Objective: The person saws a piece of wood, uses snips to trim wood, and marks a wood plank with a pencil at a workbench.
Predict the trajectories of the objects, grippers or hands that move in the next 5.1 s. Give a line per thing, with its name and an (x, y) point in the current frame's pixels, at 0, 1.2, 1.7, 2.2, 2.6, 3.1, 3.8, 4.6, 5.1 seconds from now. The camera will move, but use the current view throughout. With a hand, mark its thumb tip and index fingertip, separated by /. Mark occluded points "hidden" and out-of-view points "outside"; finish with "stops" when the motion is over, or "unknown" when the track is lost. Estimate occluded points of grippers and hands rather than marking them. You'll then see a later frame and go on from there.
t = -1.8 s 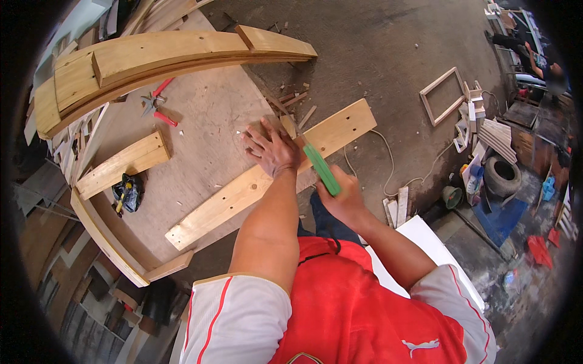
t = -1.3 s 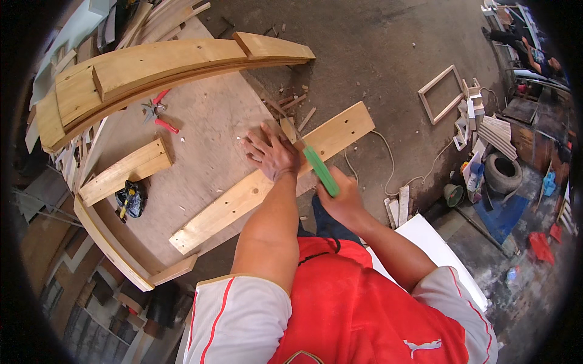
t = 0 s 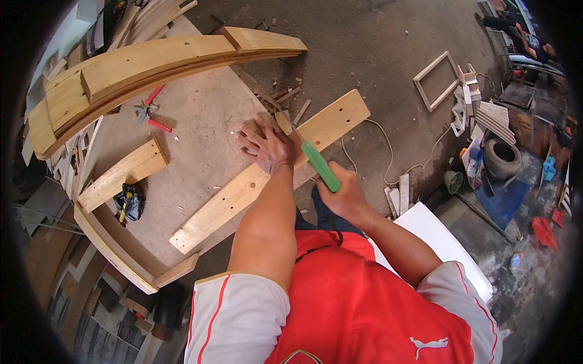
hand saw with green handle: (309, 149) (306, 151) (313, 150) (329, 172) (328, 167) (342, 191) (313, 145) (311, 138) (323, 158)
right hand: (326, 182)/(330, 180) (325, 185)/(329, 183) (326, 183)/(330, 181) (340, 198)/(342, 196) (338, 197)/(338, 190) (347, 210)/(350, 208) (325, 176)/(327, 173) (327, 175)/(331, 173) (335, 189)/(336, 184)

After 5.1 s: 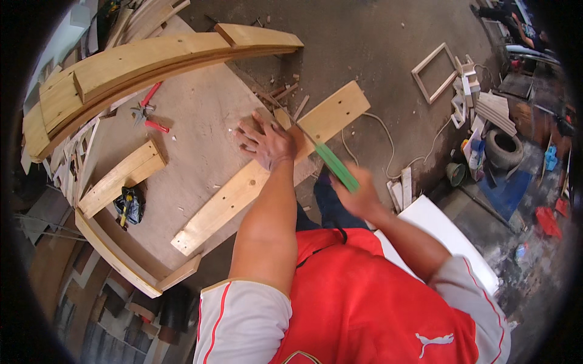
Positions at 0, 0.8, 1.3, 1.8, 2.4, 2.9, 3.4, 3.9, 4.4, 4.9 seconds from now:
hand saw with green handle: (323, 151) (318, 141) (330, 169) (351, 189) (314, 143) (319, 140) (331, 169) (343, 182) (340, 179) (316, 142)
right hand: (337, 183)/(338, 178) (334, 179)/(338, 176) (341, 194)/(346, 190) (356, 214)/(356, 207) (333, 178)/(334, 173) (332, 179)/(337, 176) (345, 194)/(348, 192) (349, 204)/(350, 201) (346, 199)/(350, 197) (335, 178)/(335, 173)

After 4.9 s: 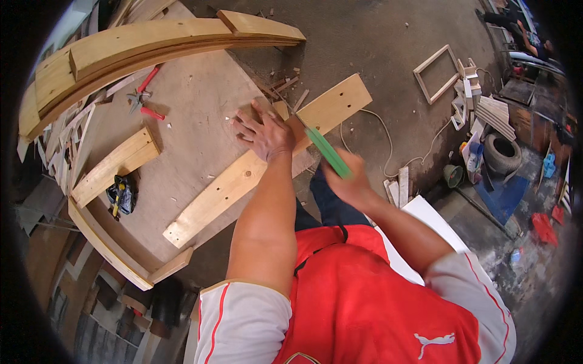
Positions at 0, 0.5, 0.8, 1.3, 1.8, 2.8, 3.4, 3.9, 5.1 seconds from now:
hand saw with green handle: (313, 135) (306, 130) (338, 170) (309, 128) (313, 136) (337, 173) (338, 156) (309, 121) (333, 153)
right hand: (331, 171)/(331, 166) (325, 163)/(327, 159) (347, 198)/(347, 193) (330, 166)/(332, 165) (330, 167)/(332, 166) (347, 196)/(346, 188) (349, 186)/(353, 185) (332, 155)/(334, 154) (346, 186)/(349, 183)

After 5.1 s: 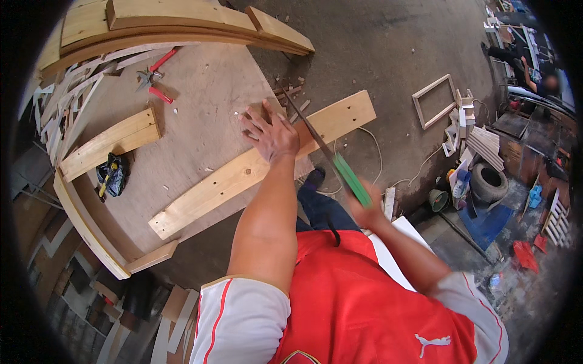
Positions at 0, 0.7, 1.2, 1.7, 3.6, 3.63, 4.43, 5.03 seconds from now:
hand saw with green handle: (339, 162) (354, 193) (362, 203) (343, 175) (326, 150) (324, 161) (330, 152) (340, 179)
right hand: (347, 195)/(350, 192) (353, 214)/(352, 206) (362, 223)/(361, 214) (349, 201)/(350, 195) (336, 189)/(338, 188) (338, 199)/(340, 197) (339, 186)/(341, 184) (347, 200)/(347, 197)

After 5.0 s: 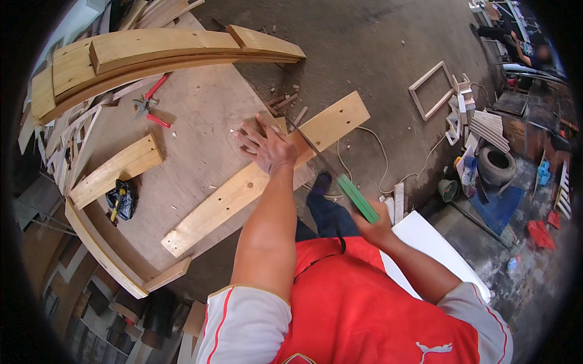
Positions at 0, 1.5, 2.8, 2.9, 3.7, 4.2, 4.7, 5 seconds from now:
hand saw with green handle: (343, 182) (340, 164) (336, 171) (359, 207) (336, 178) (355, 202) (352, 194) (341, 180)
right hand: (351, 202)/(351, 199) (348, 201)/(351, 200) (350, 205)/(353, 203) (357, 225)/(360, 220) (347, 206)/(347, 201) (360, 223)/(362, 220) (359, 216)/(362, 213) (354, 207)/(353, 202)

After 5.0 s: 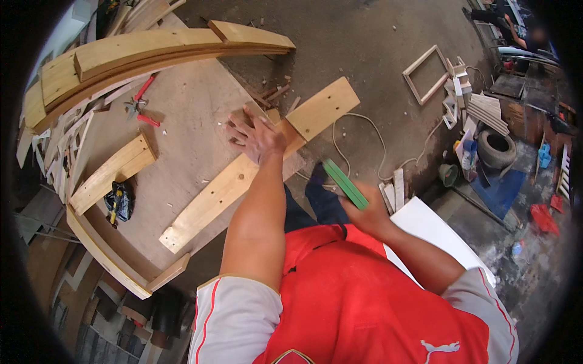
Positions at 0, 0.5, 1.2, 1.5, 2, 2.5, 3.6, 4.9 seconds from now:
hand saw with green handle: (330, 167) (342, 182) (324, 149) (327, 161) (317, 143) (330, 157) (335, 161) (323, 151)
right hand: (346, 194)/(345, 188) (350, 207)/(353, 205) (335, 186)/(338, 183) (339, 194)/(341, 193) (334, 186)/(334, 181) (348, 192)/(351, 191) (342, 186)/(345, 185) (336, 181)/(340, 180)

